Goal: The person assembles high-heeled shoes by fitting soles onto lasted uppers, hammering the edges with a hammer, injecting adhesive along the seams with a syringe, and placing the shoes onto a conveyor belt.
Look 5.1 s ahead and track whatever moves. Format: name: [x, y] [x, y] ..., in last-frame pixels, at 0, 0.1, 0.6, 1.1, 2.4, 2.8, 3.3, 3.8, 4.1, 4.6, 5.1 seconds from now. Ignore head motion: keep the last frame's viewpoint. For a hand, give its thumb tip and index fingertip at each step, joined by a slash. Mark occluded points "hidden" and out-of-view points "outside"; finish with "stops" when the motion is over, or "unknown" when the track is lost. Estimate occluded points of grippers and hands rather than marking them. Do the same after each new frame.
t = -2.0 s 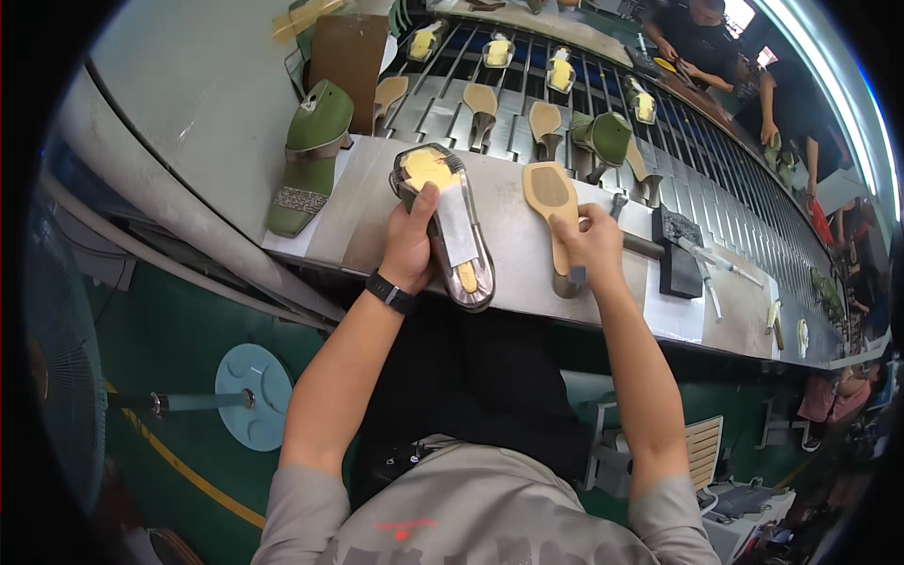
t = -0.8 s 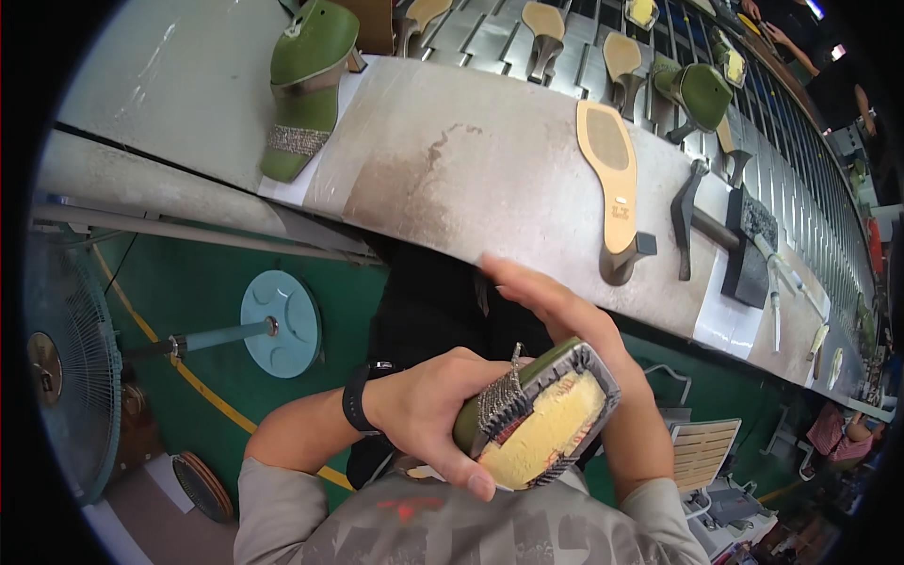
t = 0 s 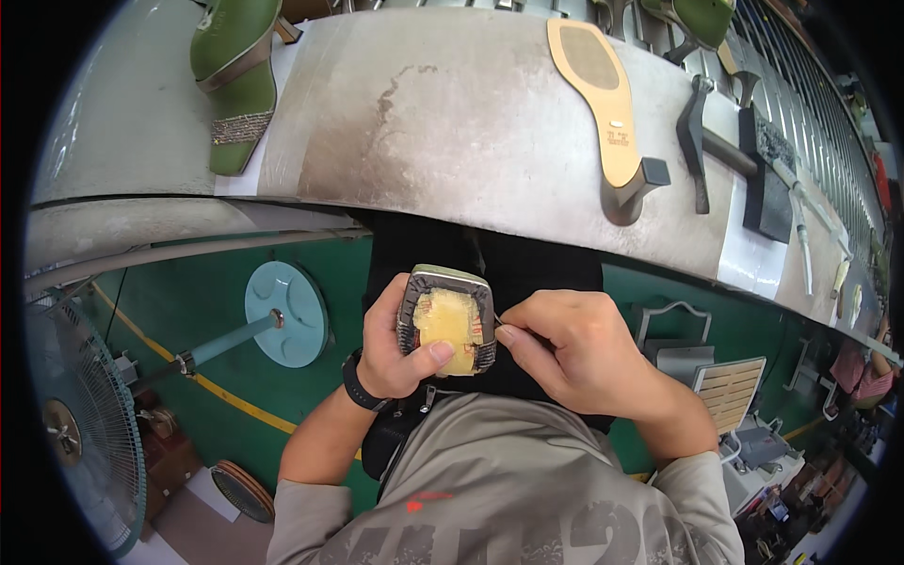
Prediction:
metallic shoe upper on green last: [448, 328] [446, 325] [465, 316] [491, 309] [447, 239] [454, 49] [466, 62] [605, 103] [631, 89] [608, 143] [620, 203]
tan sole with metallic heel: [610, 116] [610, 116] [610, 116] [610, 116] [610, 116] [609, 113] [614, 256] [611, 304] [615, 294] [628, 299] [616, 341]
left hand: [447, 342]/[441, 281] [446, 337]/[440, 285] [468, 326]/[459, 280] [507, 320]/[482, 278] [423, 257]/[408, 158] outside outside [615, 84]/[639, 26] outside/[637, 41] [647, 444]/[689, 115] [506, 163]/[692, 143]
right hand: [506, 333]/[515, 329] [502, 333]/[513, 331] [523, 331]/[535, 330] [541, 329]/[555, 332] [593, 240]/[615, 179] [612, 136]/[606, 131] [689, 313]/[648, 273] [618, 327]/[568, 304] [643, 297]/[568, 293] [637, 327]/[569, 326] [610, 343]/[556, 345]

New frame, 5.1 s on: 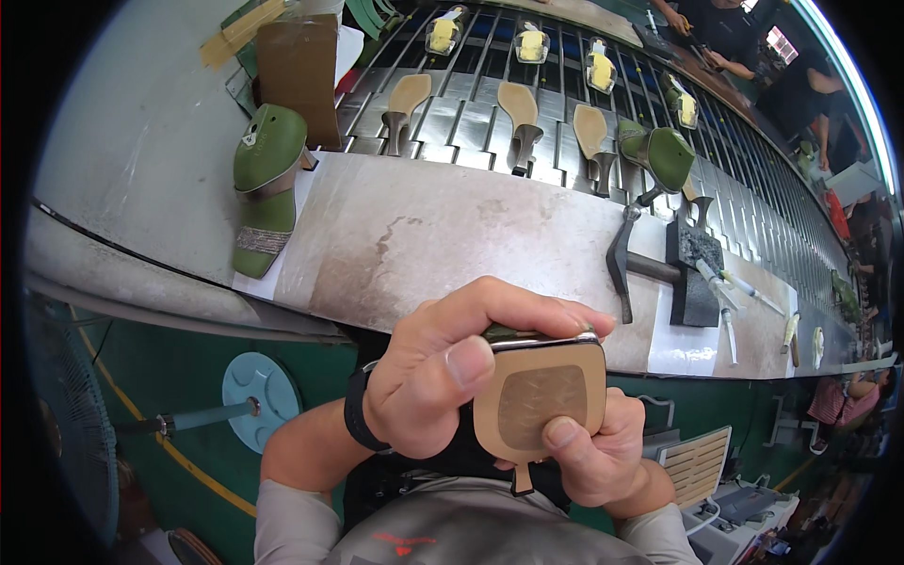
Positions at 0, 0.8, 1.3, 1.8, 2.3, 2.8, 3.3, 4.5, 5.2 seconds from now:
metallic shoe upper on green last: [534, 340] [543, 324] [534, 356] [485, 349] [475, 340] [541, 297] [482, 339] [448, 314] [457, 299]
tan sole with metallic heel: [537, 410] [597, 337] [549, 417] [482, 436] [455, 402] [562, 330] [511, 352] [464, 339] [486, 301]
left hand: [478, 347]/[562, 313] [579, 253]/[611, 209] [509, 377]/[538, 339] [478, 374]/[435, 353] [460, 336]/[427, 307] [410, 204]/[472, 224] [491, 256]/[511, 268] [389, 256]/[483, 266] [448, 173]/[502, 203]
right hand: [541, 416]/[509, 421] [624, 319]/[569, 321] [548, 423]/[521, 434] [468, 459]/[469, 437] [475, 421]/[491, 421] [664, 257]/[650, 220] [519, 364]/[545, 286] [486, 346]/[477, 313] [494, 246]/[495, 220]

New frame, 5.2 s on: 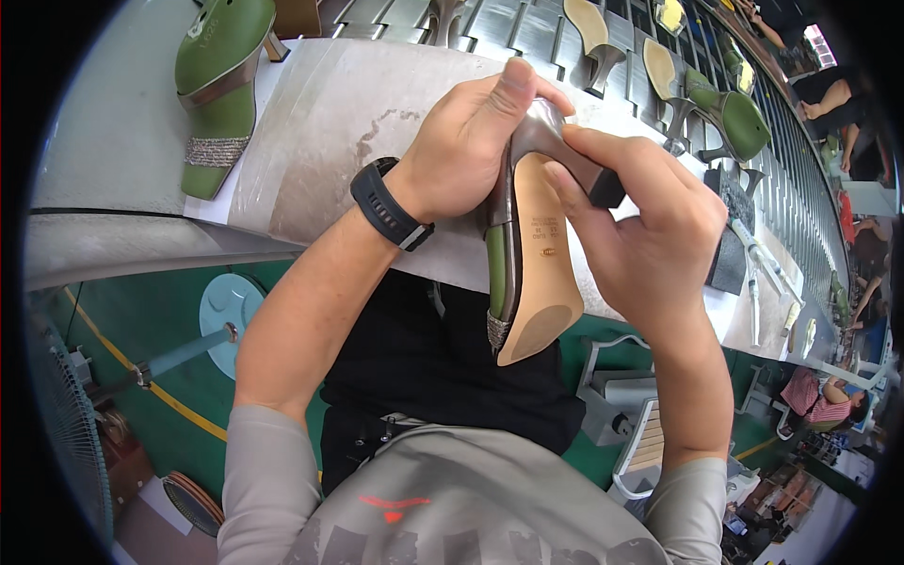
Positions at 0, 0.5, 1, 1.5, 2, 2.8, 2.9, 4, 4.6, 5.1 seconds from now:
metallic shoe upper on green last: [503, 233] [517, 250] [514, 254] [528, 257] [506, 225] [498, 210] [500, 209] [538, 182] [537, 186] [544, 191]
tan sole with metallic heel: [542, 240] [558, 248] [557, 247] [570, 255] [514, 260] [491, 261] [493, 260] [541, 228] [530, 229] [539, 235]
left hand: [518, 58]/[565, 113] [579, 115]/[572, 129] [581, 117]/[570, 127] [597, 113]/[578, 125] [448, 210]/[441, 135] [472, 282]/[462, 223] [474, 288]/[468, 223] [484, 259]/[525, 186] [490, 254]/[522, 175] [501, 257]/[533, 187]
right hand: [563, 169]/[577, 135] [547, 189]/[557, 177] [541, 213]/[579, 227] [549, 218]/[607, 240] [511, 258]/[553, 205] [504, 243]/[529, 231] [509, 239]/[533, 229] [552, 250]/[569, 182] [539, 235]/[559, 169] [560, 249]/[563, 183]

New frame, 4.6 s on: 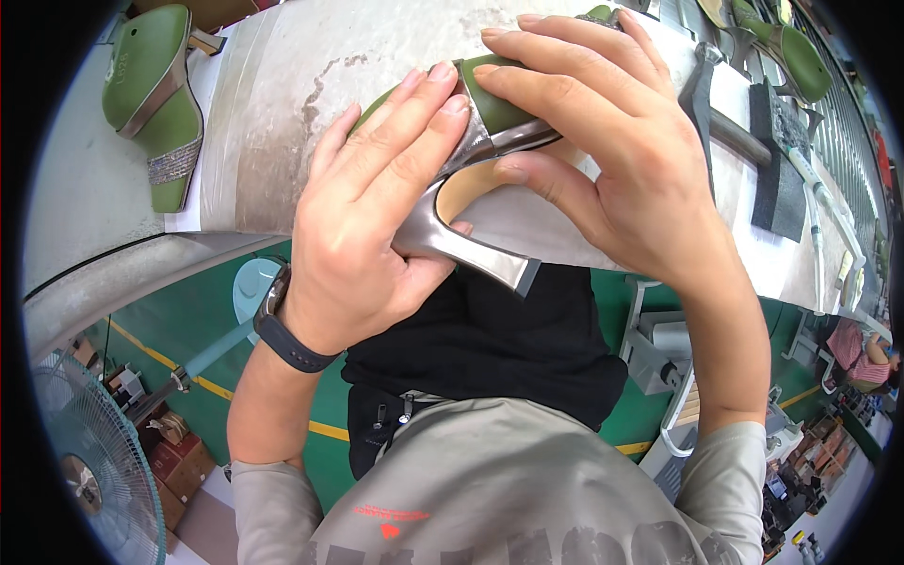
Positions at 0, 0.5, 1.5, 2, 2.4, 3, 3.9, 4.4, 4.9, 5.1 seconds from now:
metallic shoe upper on green last: [492, 106] [502, 111] [535, 115] [535, 127] [534, 125] [540, 114] [535, 134] [523, 141] stops
tan sole with metallic heel: [492, 169] [504, 176] [563, 168] [577, 176] [573, 161] [595, 160] [593, 177] [542, 192] [550, 186] [550, 185]
dark cobbler's hammer: [710, 123] [710, 123] [710, 123] [692, 126] [685, 199] [729, 207] [717, 286] [661, 318] [587, 347] [631, 263]
left hand: [456, 209]/[467, 97] [474, 210]/[489, 109] [530, 163]/[546, 48] [592, 169]/[568, 33] [611, 130]/[566, 42] [581, 176]/[621, 15] [578, 190]/[596, 15] [563, 130]/[550, 76] [574, 127]/[554, 80] [556, 111]/[544, 64]
right hand: [503, 176]/[509, 74] [523, 197]/[518, 94] [588, 156]/[586, 42] [722, 139]/[717, 87] [701, 171]/[697, 123] [695, 154]/[691, 104] [654, 215]/[662, 150] [606, 244]/[629, 182] [498, 293]/[508, 225] [557, 263]/[557, 185]

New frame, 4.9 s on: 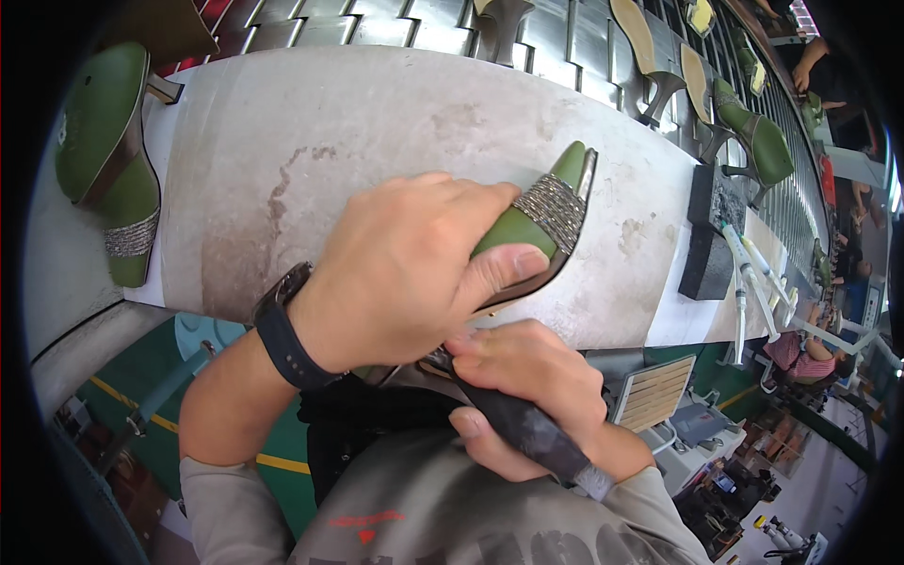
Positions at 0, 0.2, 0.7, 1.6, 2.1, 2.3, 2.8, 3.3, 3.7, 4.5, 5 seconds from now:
metallic shoe upper on green last: [473, 254] [475, 255] [474, 244] [546, 355] [478, 429] [411, 316] [391, 276] [393, 264] stops
tan sole with metallic heel: [497, 305] [497, 301] [513, 284] [651, 353] [568, 454] [482, 312] [459, 272] [455, 267] [450, 262] [448, 260] [448, 253]
dark cobbler's hammer: [525, 424] [579, 371] [705, 281] [785, 543] [728, 561] [614, 444] [582, 363] [585, 349] [569, 373] [579, 352] [605, 371]
left hand: [523, 255]/[508, 194] [509, 242]/[501, 175] [524, 280]/[523, 179] [633, 379]/[747, 256] [571, 455]/[635, 463] [493, 365]/[477, 342] [475, 335]/[447, 312] [473, 352]/[448, 339] [457, 343]/[464, 345] [467, 354]/[446, 340] [452, 347]/[462, 339]
right hand: [456, 397]/[466, 355] [503, 380]/[506, 322] [623, 262]/[623, 225] [734, 516]/[780, 445] [644, 560]/[681, 510] [549, 417]/[552, 381] [549, 333]/[531, 307] [552, 333]/[535, 302] [541, 377]/[536, 340] [550, 345]/[540, 312] [543, 394]/[549, 339]

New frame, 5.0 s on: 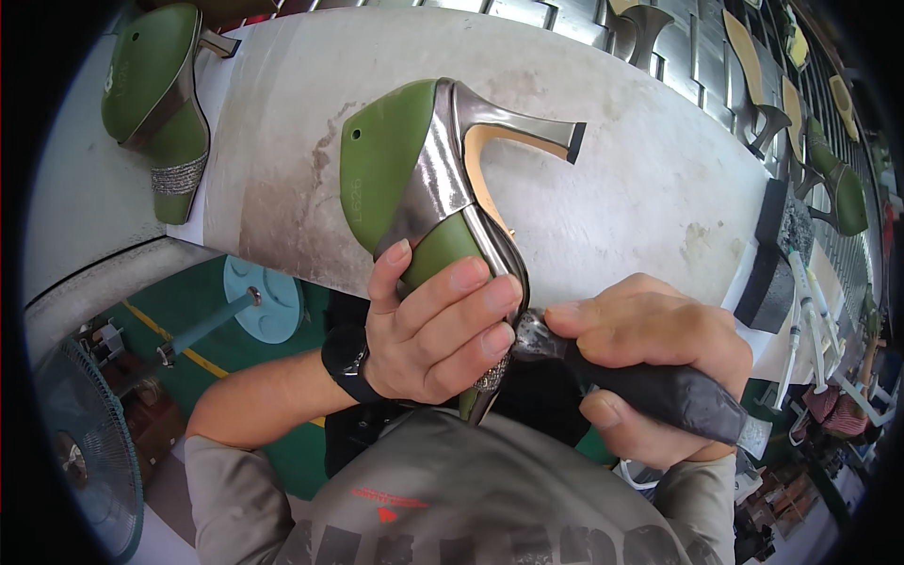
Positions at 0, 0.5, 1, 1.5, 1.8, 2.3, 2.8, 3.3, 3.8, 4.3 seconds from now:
metallic shoe upper on green last: [441, 229] [453, 237] [449, 236] [451, 229] [455, 227] [460, 232] [456, 235] [454, 227] [466, 234] [500, 244]
tan sole with metallic heel: [506, 229] [525, 230] [530, 234] [533, 227] [536, 227] [525, 232] [521, 235] [525, 235] [536, 240] [570, 257]
dark cobbler's hammer: [653, 393] [605, 478] [622, 510] [693, 482] [618, 442] [682, 288] [641, 156] [638, 144] [655, 138] [792, 446]
left hand: [493, 331]/[505, 325] [507, 324]/[519, 310] [523, 340]/[491, 291] [534, 333]/[500, 282] [504, 312]/[505, 281] [514, 337]/[503, 320] [525, 343]/[499, 318] [467, 287]/[458, 89] [472, 280]/[469, 83] [492, 290]/[576, 222]
right hand: [579, 403]/[599, 342] [539, 439]/[551, 411] [604, 532]/[630, 469] [671, 540]/[736, 443] [566, 413]/[588, 372] [645, 302]/[618, 257] [552, 129]/[545, 125] [664, 67]/[615, 92] [650, 42]/[608, 84] [836, 454]/[835, 414]

